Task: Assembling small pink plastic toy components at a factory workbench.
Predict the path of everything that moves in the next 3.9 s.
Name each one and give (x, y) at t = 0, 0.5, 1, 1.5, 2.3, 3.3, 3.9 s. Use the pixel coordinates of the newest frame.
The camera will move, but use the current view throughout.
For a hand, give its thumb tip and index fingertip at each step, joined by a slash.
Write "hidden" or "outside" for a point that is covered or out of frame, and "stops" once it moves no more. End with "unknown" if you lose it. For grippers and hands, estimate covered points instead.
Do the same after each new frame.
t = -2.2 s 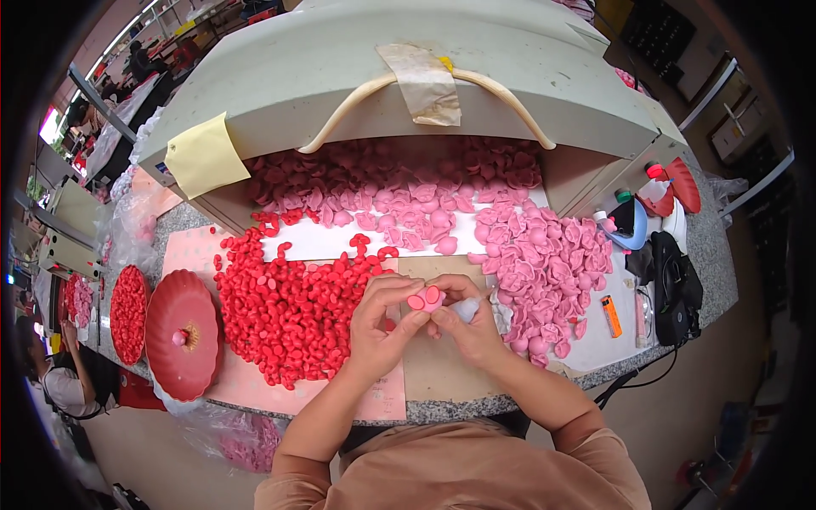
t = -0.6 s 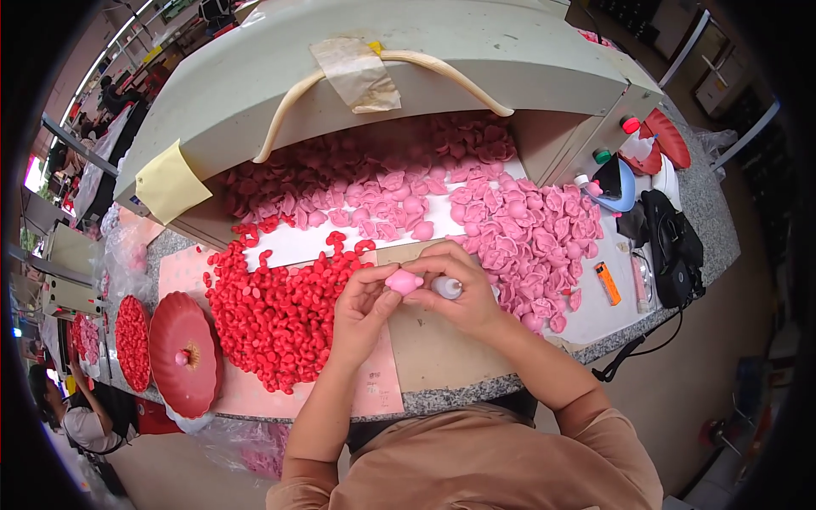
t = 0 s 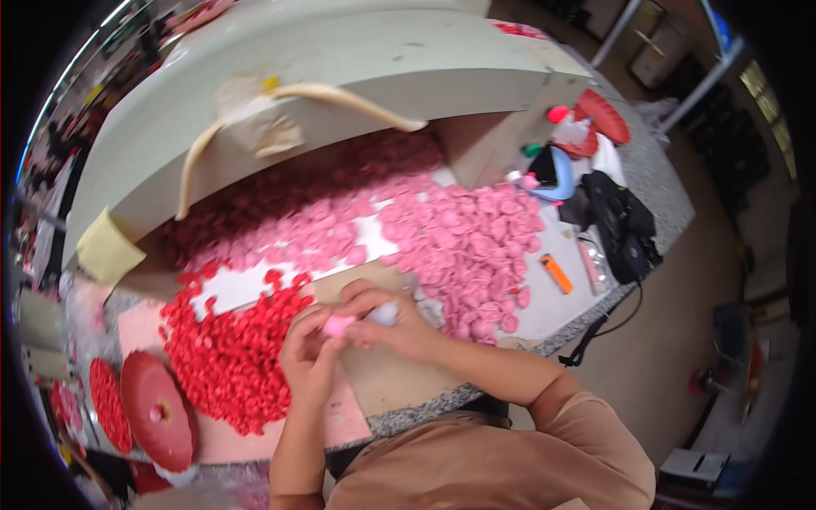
small translucent glue bottle: (384, 314) (389, 312) (390, 314) (386, 313) (367, 319) (371, 315) (382, 321)
round pink toy with red feet: (338, 326) (344, 319) (344, 326) (341, 322) (338, 310) (342, 297) (353, 303)
left hand: (343, 340)/(326, 313) (349, 337)/(333, 305) (351, 339)/(335, 312) (351, 336)/(333, 311) (327, 326)/(319, 306) (333, 310)/(332, 292) (339, 319)/(337, 304)
right hand: (353, 334)/(342, 316) (356, 329)/(350, 311) (360, 331)/(355, 318) (359, 329)/(354, 316) (359, 306)/(348, 295) (363, 292)/(352, 280) (370, 304)/(359, 290)

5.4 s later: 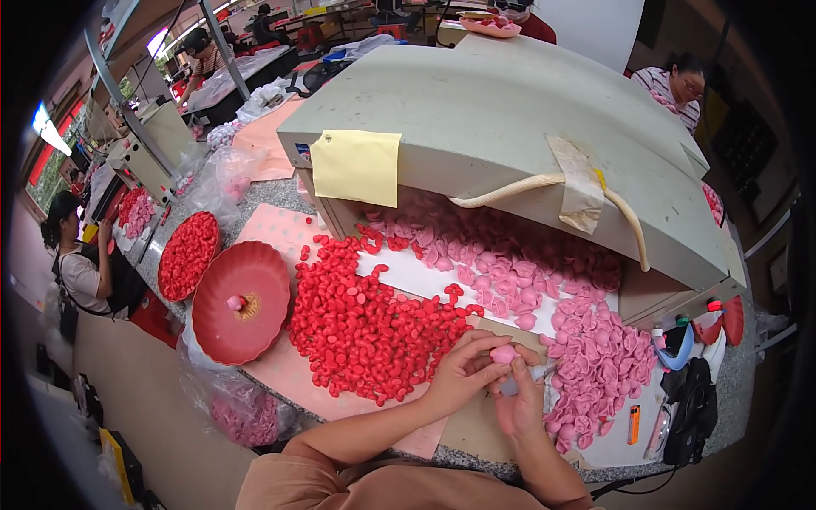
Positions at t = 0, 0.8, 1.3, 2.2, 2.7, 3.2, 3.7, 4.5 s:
round pink toy with red feet: (504, 354) (505, 356) (509, 357) (505, 360) (508, 354) (286, 297) (240, 313) (230, 314)
left hand: (499, 365)/(506, 339) (501, 366)/(509, 342) (507, 366)/(514, 344) (502, 372)/(511, 348) (505, 362)/(511, 338) (304, 300)/(293, 283) (246, 314)/(240, 304) (532, 282)/(531, 274)
right hand: (519, 361)/(517, 349) (518, 364)/(520, 351) (524, 365)/(524, 354) (520, 367)/(520, 357) (524, 361)/(521, 342) (555, 347)/(527, 336) (546, 359)/(514, 354) (545, 354)/(513, 352)

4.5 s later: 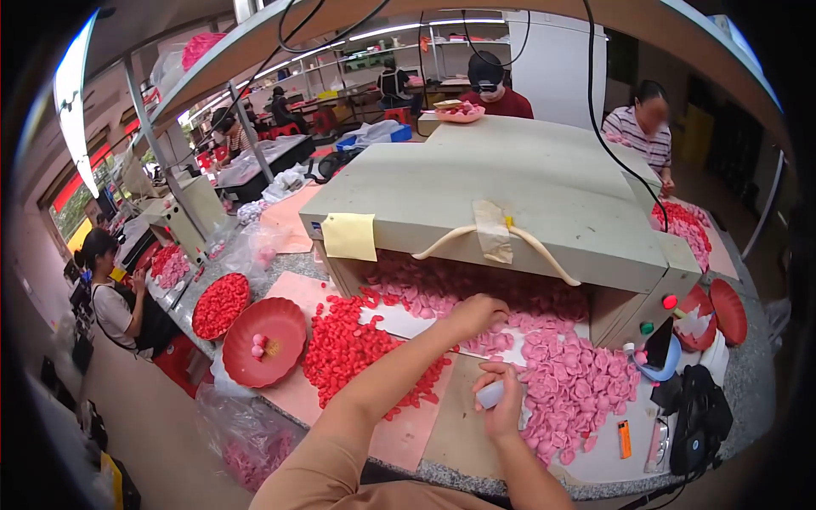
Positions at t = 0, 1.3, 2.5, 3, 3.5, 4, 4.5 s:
small translucent glue bottle: (491, 394) (490, 352) (498, 377) (492, 371) (483, 378) (478, 377) (476, 381)
red plastic feet piece: hidden (475, 337) (486, 358) (479, 356) (466, 364) stops
left hand: (504, 319)/(504, 313) (456, 337)/(458, 339) (455, 349)/(475, 343) (436, 331)/(449, 329) (444, 340)/(449, 336) (453, 349)/(452, 347) (456, 354)/(459, 354)
right hand: (509, 368)/(483, 371) (474, 346)/(479, 338) (484, 363)/(485, 349) (483, 355)/(479, 346) (470, 364)/(467, 355) (462, 365)/(460, 357) (463, 367)/(460, 360)

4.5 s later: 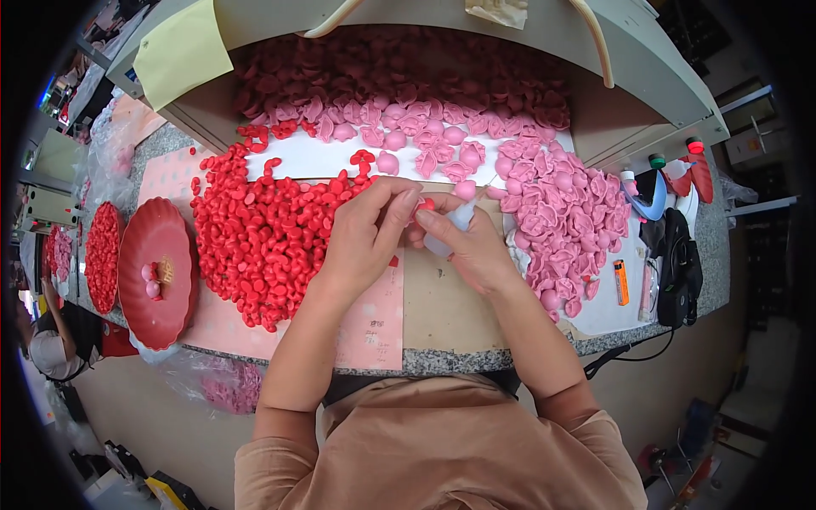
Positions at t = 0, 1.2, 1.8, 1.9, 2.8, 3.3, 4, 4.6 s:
small translucent glue bottle: (449, 229) (454, 232) (462, 230) (452, 222) (460, 224) (448, 229) (466, 221) (460, 229)
pink plastic shell piece: hidden hidden hidden hidden (420, 217) (407, 201) (411, 209) (434, 190)
red plastic feet piece: (427, 204) hidden (445, 217) (432, 213) (434, 218) (417, 210) (419, 218) (442, 205)
left hand: (412, 197)/(414, 193) (430, 200)/(442, 193) (415, 213)/(434, 206) (407, 207)/(426, 199) (407, 207)/(429, 202) (396, 188)/(420, 185) (401, 201)/(415, 186) (437, 216)/(433, 174)
right hand: (425, 213)/(415, 201) (438, 204)/(427, 196) (429, 223)/(429, 215) (419, 218)/(418, 207) (425, 230)/(422, 215) (433, 203)/(413, 206) (439, 206)/(428, 195) (453, 187)/(438, 187)

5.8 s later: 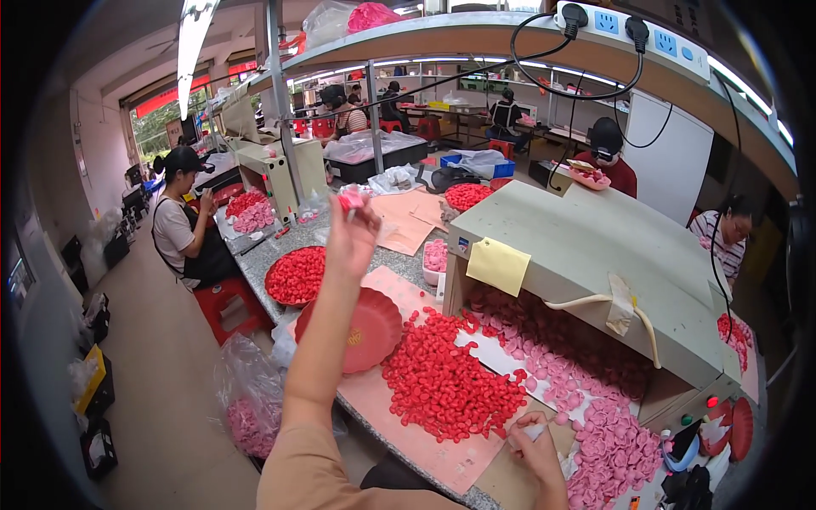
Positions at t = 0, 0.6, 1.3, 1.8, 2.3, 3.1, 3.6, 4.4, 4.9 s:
small translucent glue bottle: (530, 433) (578, 417) (575, 422) (572, 423) stops
pink plastic shell piece: (354, 198) (533, 405) (530, 417) (531, 419) (531, 419) (530, 419) (529, 419) (529, 415) (531, 412)
red plastic feet piece: (344, 201) (526, 400) (525, 411) stops
left hand: (328, 201)/(352, 193) (523, 387)/(541, 398) (526, 397)/(539, 411) (527, 399)/(541, 414) (527, 400)/(541, 415) (526, 398)/(539, 416) (525, 399)/(539, 417) (524, 396)/(538, 412) (525, 395)/(538, 405)
right hand: (524, 423)/(522, 426) (580, 415)/(578, 414) (569, 419)/(575, 421) (565, 419)/(573, 421) (564, 419)/(572, 420) (561, 420)/(570, 420) (560, 421)/(572, 420) (555, 422)/(570, 420) (552, 423)/(570, 417)

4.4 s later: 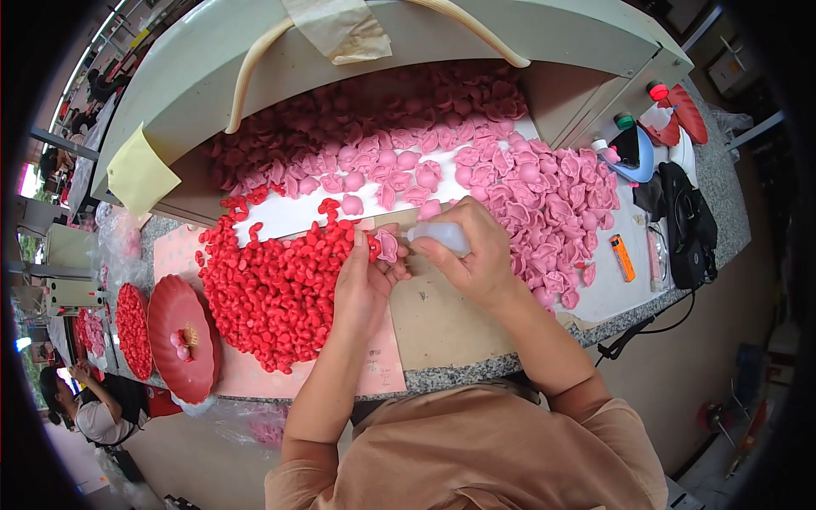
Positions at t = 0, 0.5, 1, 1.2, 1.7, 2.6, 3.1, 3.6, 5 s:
pink plastic shell piece: (386, 246) (384, 242) (380, 236) (382, 231) (388, 230) (377, 226) (387, 231) (377, 224) (375, 223)
left hand: (355, 235)/(396, 229) (353, 235)/(387, 221) (350, 239)/(378, 218) (356, 238)/(376, 212) (366, 241)/(380, 211) (358, 242)/(365, 209) (357, 238)/(378, 215) (353, 237)/(369, 209) (358, 238)/(365, 207)
right hand: (418, 247)/(438, 226) (415, 251)/(434, 224) (416, 259)/(437, 228) (417, 255)/(439, 222) (421, 252)/(442, 223) (428, 242)/(447, 216) (422, 245)/(443, 218) (433, 236)/(455, 214) unknown

